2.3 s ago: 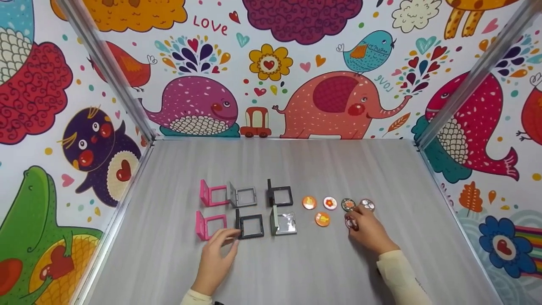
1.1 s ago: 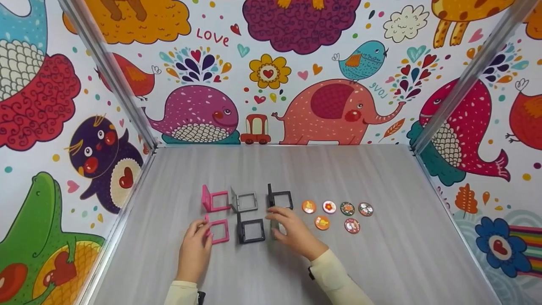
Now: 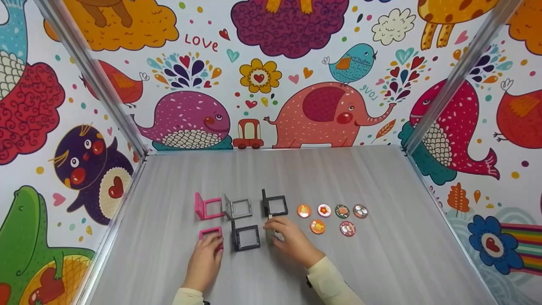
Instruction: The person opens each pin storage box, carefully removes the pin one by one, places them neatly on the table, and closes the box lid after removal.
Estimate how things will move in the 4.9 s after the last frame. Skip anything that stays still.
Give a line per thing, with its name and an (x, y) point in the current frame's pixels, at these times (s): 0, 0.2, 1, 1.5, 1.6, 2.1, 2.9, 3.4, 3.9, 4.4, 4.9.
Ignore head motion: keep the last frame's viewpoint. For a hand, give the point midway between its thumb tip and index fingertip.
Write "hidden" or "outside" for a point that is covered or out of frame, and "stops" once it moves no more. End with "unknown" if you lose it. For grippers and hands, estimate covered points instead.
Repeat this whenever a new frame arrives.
left hand: (222, 248) (223, 248) (223, 249) (228, 241) (233, 240) (249, 242) (261, 250) (261, 251) (261, 251) (262, 250) (230, 216)
right hand: (268, 237) (269, 237) (281, 239) (280, 241) (280, 242) (280, 242) (277, 238) (258, 215) (265, 219) (272, 226) (273, 227)

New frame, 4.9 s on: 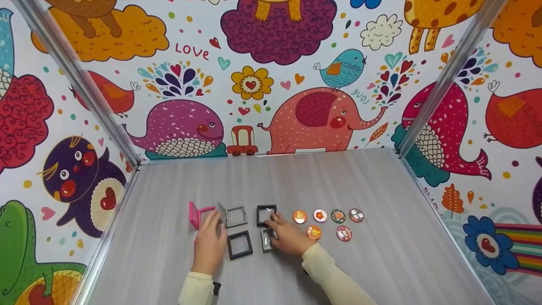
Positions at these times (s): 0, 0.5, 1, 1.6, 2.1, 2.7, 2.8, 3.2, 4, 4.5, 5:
gray hinged pin box: (233, 215) (238, 211) (240, 214) (241, 213) (241, 213) (243, 209) (242, 211) stops
left hand: (225, 224) (228, 227) (243, 218) (241, 214) (239, 216) (235, 206) (234, 205) (233, 207) (248, 212) (246, 215) (250, 214)

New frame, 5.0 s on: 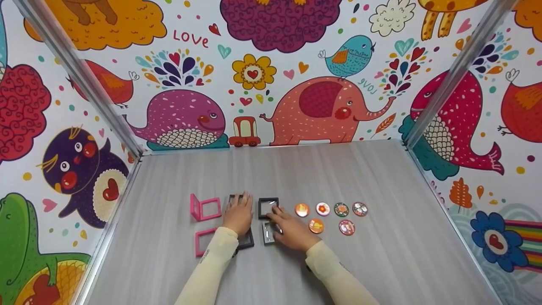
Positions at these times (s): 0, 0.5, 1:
left hand: (252, 207) (206, 202) unknown

